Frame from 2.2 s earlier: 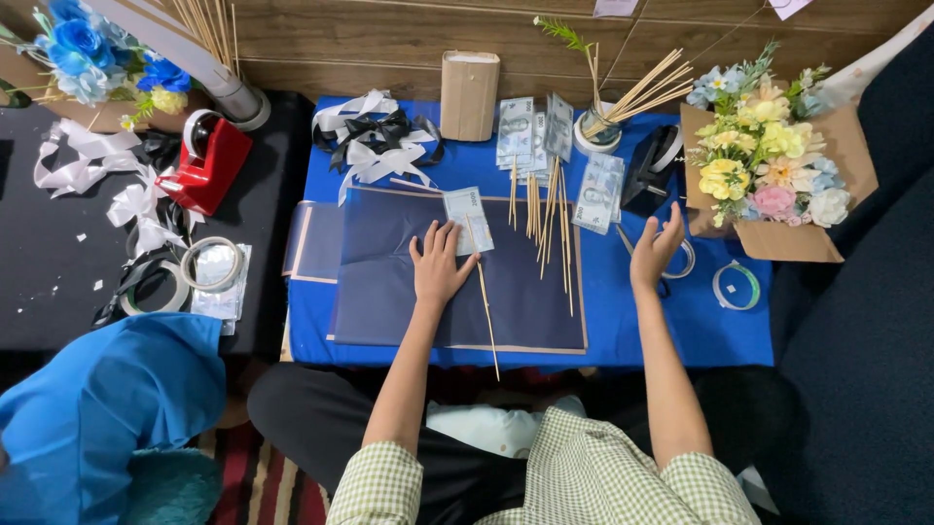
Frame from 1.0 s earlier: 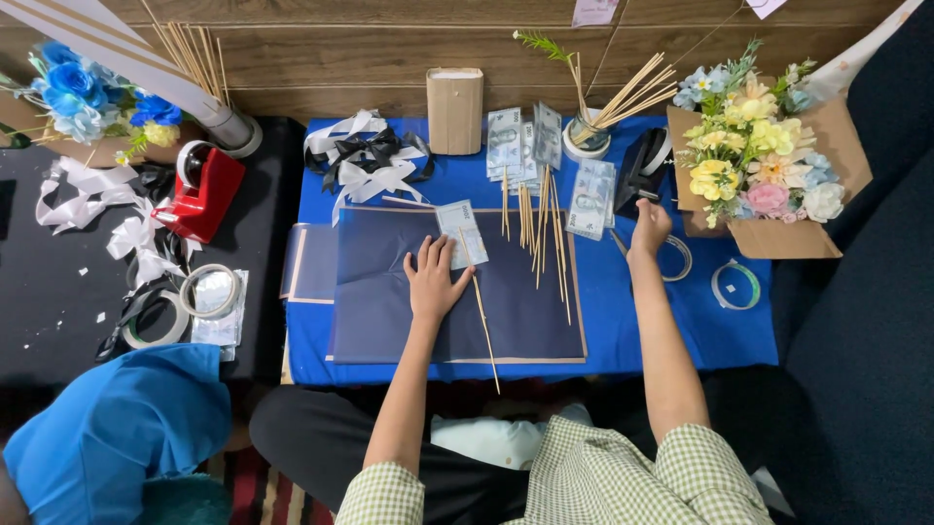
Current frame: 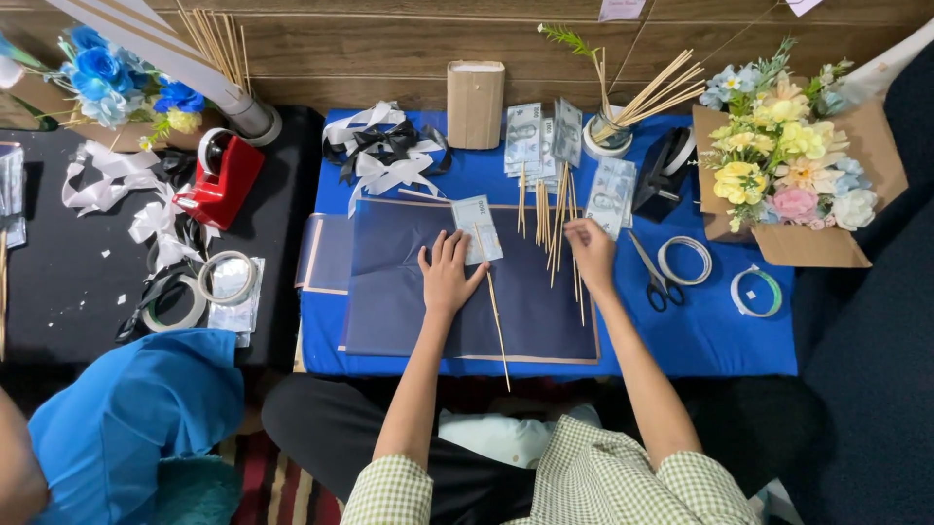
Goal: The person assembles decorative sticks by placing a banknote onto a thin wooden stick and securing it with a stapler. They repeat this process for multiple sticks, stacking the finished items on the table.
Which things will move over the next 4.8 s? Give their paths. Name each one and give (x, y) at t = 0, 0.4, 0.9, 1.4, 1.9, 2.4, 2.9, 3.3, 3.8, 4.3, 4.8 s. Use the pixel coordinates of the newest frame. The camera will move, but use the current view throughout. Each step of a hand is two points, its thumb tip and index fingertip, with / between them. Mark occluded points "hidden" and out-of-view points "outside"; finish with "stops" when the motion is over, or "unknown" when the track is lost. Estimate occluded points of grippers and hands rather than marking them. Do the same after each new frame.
right hand: (569, 229)/(564, 224) (494, 227)/(473, 196) (481, 226)/(461, 192) (476, 228)/(454, 194) (474, 234)/(474, 192) (518, 208)/(523, 180) (674, 193)/(680, 185) (670, 178)/(669, 183) (661, 197)/(663, 201) (652, 226)/(649, 227) (502, 253)/(483, 224)

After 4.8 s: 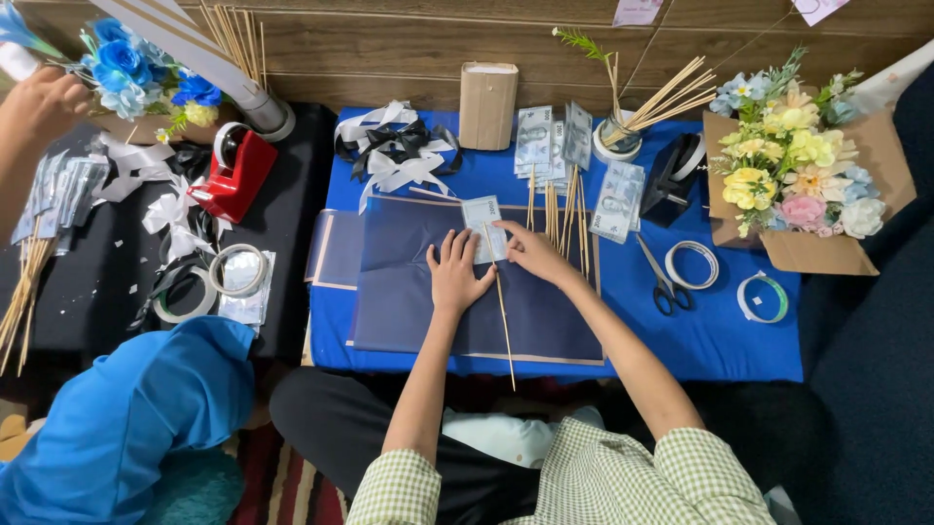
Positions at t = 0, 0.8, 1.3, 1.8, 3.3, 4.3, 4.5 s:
pale blue banknote: (485, 229) (485, 229) (485, 229) (485, 229) (578, 137) stops
thin wooden stick: (504, 315) (504, 315) (504, 315) (504, 315) (586, 239) (583, 229) hidden
left hand: (495, 268)/(478, 237) (494, 269)/(477, 237) (494, 269)/(477, 238) (494, 268)/(477, 237) (450, 254)/(448, 231) (458, 260)/(458, 243) (460, 260)/(460, 247)
right hand: (509, 252)/(492, 223) (494, 251)/(470, 214) (486, 255)/(467, 211) (492, 254)/(480, 213) (580, 248)/(574, 255) (609, 231)/(607, 221) (615, 243)/(613, 229)

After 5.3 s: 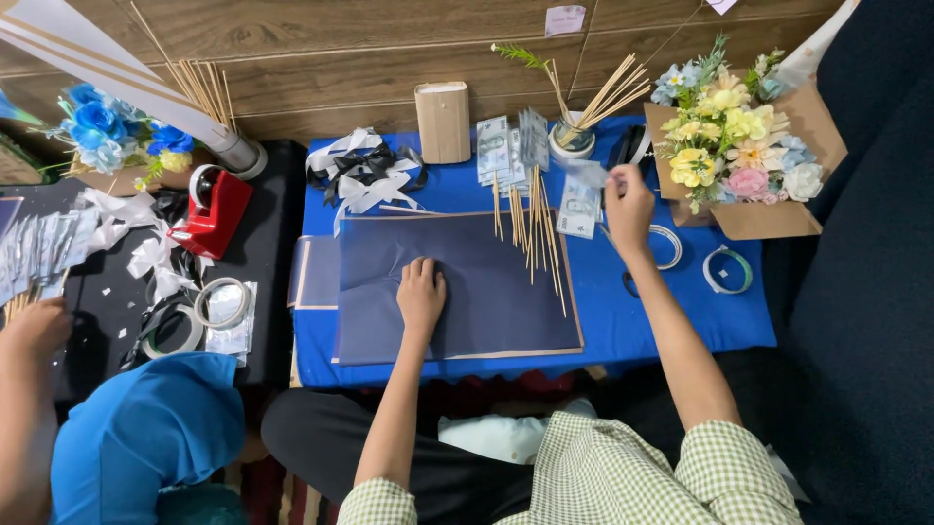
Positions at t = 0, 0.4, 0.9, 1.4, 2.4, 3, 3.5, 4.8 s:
pale blue banknote: (587, 175) (487, 265) (468, 265) (463, 266) (455, 245) stops
left hand: (437, 277)/(432, 264) (425, 269)/(429, 250) (467, 293)/(459, 275) (454, 288)/(458, 273) (449, 266)/(450, 252) (450, 268)/(451, 252) (446, 269)/(446, 252) (465, 271)/(459, 255)
right hand: (609, 181)/(612, 175) (498, 234)/(491, 226) (547, 232)/(541, 219) (555, 254)/(563, 254) (490, 312)/(498, 313) (470, 286)/(463, 268) (470, 286)/(459, 271) (470, 282)/(467, 266)

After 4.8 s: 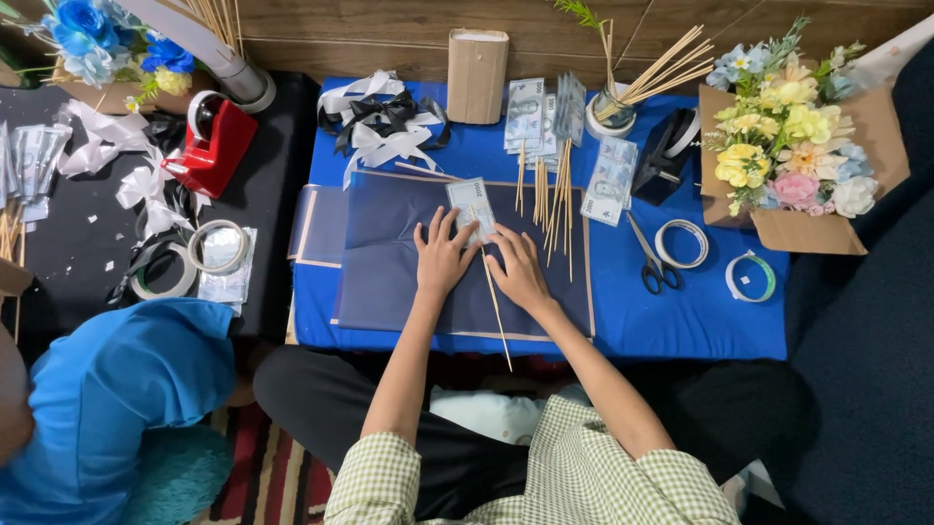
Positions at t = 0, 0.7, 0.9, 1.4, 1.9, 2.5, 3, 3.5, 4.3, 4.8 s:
right hand: (486, 256)/(485, 238) (603, 209)/(603, 197) (668, 207)/(681, 190) (683, 167)/(677, 170) (672, 167)/(673, 172) (661, 179)/(659, 186) (665, 190)/(664, 195) (575, 204)/(571, 201) (477, 209)/(465, 174) (472, 208)/(459, 172)

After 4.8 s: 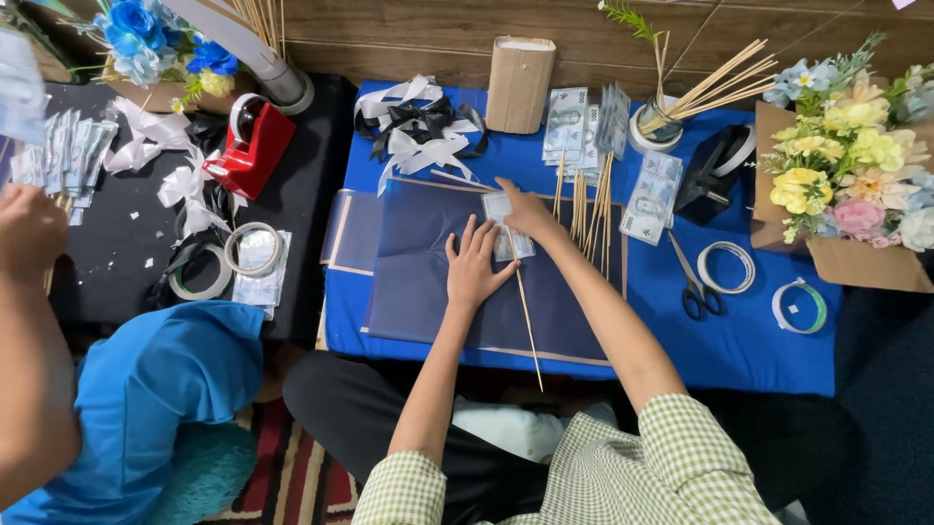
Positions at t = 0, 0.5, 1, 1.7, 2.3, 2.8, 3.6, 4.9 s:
left hand: (520, 263)/(499, 230) (520, 262)/(499, 229) (520, 261)/(500, 229) (510, 250)/(505, 227) (506, 247)/(500, 228) (510, 247)/(501, 228) (520, 260)/(502, 230) (521, 269)/(501, 230)
right hand: (507, 220)/(495, 181) (502, 223)/(505, 179) (502, 223)/(508, 176) (662, 245)/(665, 227) (711, 176)/(709, 182) (704, 190)/(705, 194) (671, 227)/(674, 226) (518, 249)/(502, 201)

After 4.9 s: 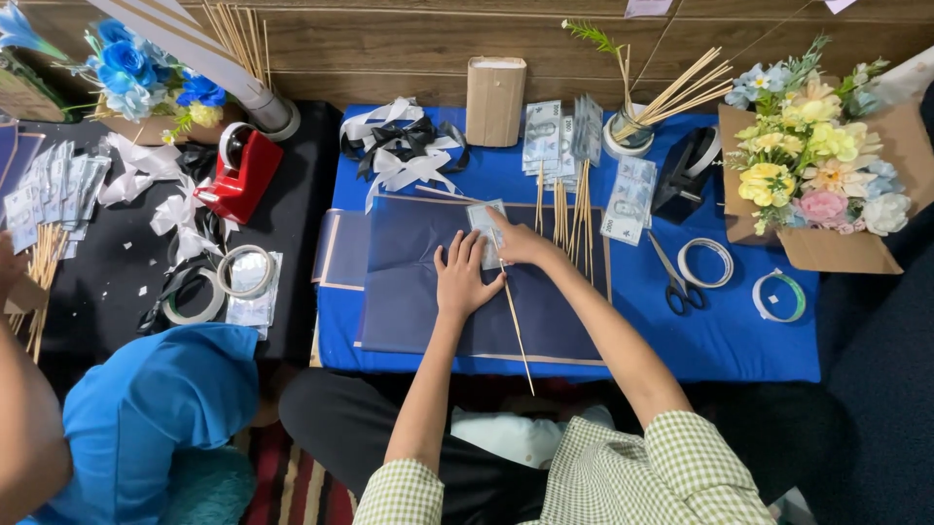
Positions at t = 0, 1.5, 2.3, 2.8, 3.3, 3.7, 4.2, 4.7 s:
pale blue banknote: (489, 233) (489, 233) (501, 213) (588, 128) stops
thin wooden stick: (515, 321) (515, 321) (531, 305) (591, 225) (595, 223) (595, 223) (595, 223) hidden
left hand: (507, 275)/(486, 239) (506, 267)/(486, 238) (461, 252)/(462, 242) (467, 251)/(463, 241) stops
right hand: (503, 257)/(485, 211) (505, 252)/(505, 207) (533, 319)/(536, 325) (586, 217)/(585, 218) (590, 214)/(587, 216) (620, 242)/(614, 239) (594, 234)/(602, 235) (599, 254)/(606, 258)

